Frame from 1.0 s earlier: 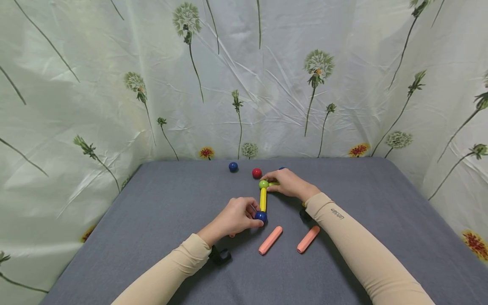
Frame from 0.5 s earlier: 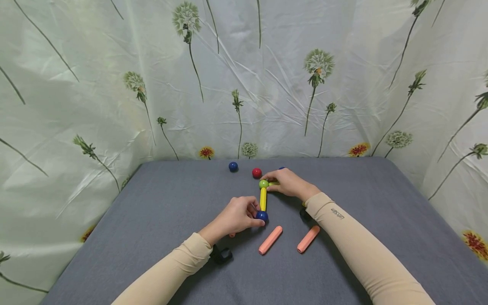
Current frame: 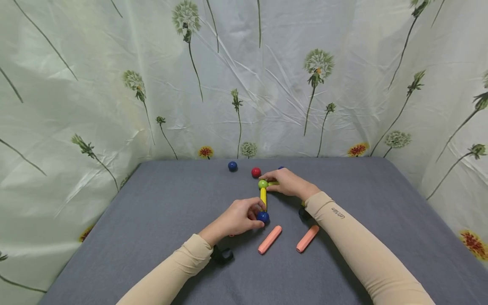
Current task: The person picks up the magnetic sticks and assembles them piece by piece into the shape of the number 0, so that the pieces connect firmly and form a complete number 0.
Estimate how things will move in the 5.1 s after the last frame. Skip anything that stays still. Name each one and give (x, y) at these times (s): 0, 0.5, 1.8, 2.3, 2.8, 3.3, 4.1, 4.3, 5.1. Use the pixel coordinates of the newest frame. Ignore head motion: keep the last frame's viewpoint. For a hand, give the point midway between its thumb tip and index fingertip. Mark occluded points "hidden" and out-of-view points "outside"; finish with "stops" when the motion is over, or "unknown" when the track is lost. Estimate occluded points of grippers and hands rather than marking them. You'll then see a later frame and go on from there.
pink magnetic stick: (270, 239) (270, 239) (269, 240) (274, 245) (286, 250) (298, 254) stops
pink magnetic stick: (308, 238) (308, 238) (308, 238) (303, 244) (314, 249) (326, 254) (322, 250) stops
right hand: (260, 185) (275, 190) (272, 235) (279, 241) (289, 246) (302, 251) (304, 253) (304, 252) (316, 210)

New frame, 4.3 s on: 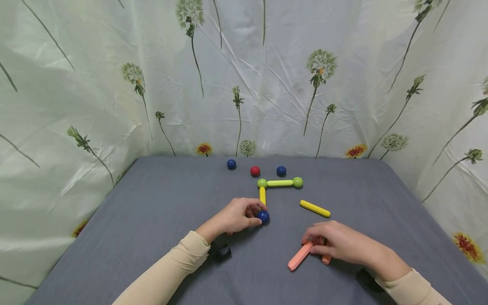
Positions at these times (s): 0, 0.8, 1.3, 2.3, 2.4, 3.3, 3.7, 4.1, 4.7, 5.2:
yellow magnetic stick: (315, 208) (315, 208) (315, 208) (309, 209) (305, 211) (277, 234) (269, 236) (268, 235) stops
right hand: (303, 251) (315, 210) (313, 208) (306, 212) (301, 214) (274, 237) (268, 237) (265, 238) stops

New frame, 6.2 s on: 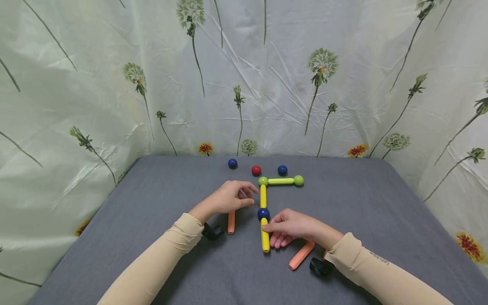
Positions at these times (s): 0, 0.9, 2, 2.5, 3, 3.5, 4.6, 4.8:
blue magnetic ball: (233, 164) hidden (233, 164) (233, 163) (233, 163) (232, 163) (243, 175) (247, 180)
left hand: (254, 200) (241, 170) (230, 161) (232, 161) (233, 162) (232, 162) (243, 175) (248, 182)

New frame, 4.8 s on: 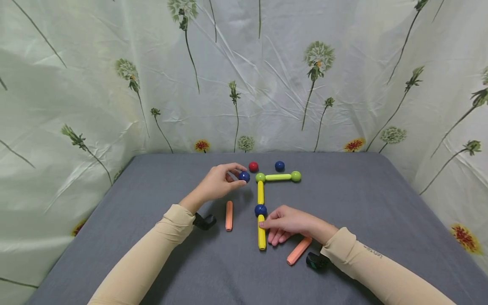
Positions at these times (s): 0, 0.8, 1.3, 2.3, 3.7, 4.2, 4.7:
blue magnetic ball: (244, 177) (250, 218) (253, 246) (259, 257) stops
left hand: (245, 179) (251, 222) (253, 250) (258, 262) stops
right hand: (260, 232) (260, 232) (261, 232) (260, 232) (263, 215) (247, 199) (232, 208)

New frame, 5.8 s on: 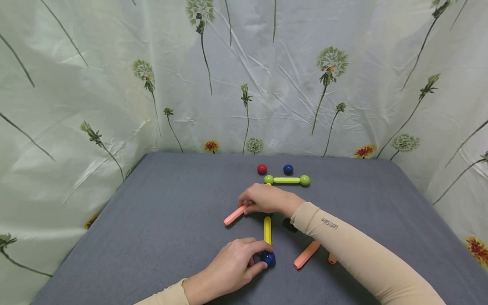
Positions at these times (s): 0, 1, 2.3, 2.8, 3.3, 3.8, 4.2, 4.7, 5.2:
pink magnetic stick: (307, 254) (307, 254) (318, 265) (323, 270) (327, 272) stops
pink magnetic stick: (236, 214) (279, 224) (291, 247) (292, 248) (295, 251) (297, 255) stops
right hand: (240, 213) (284, 228) (295, 250) (298, 253) (304, 259) (306, 263) (305, 265) stops

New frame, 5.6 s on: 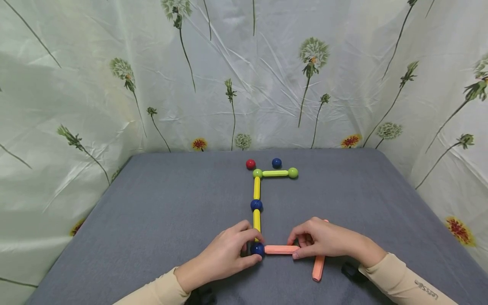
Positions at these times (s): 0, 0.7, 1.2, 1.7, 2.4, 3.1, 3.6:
right hand: (290, 255) (296, 238) (295, 214) (282, 187) (276, 164) stops

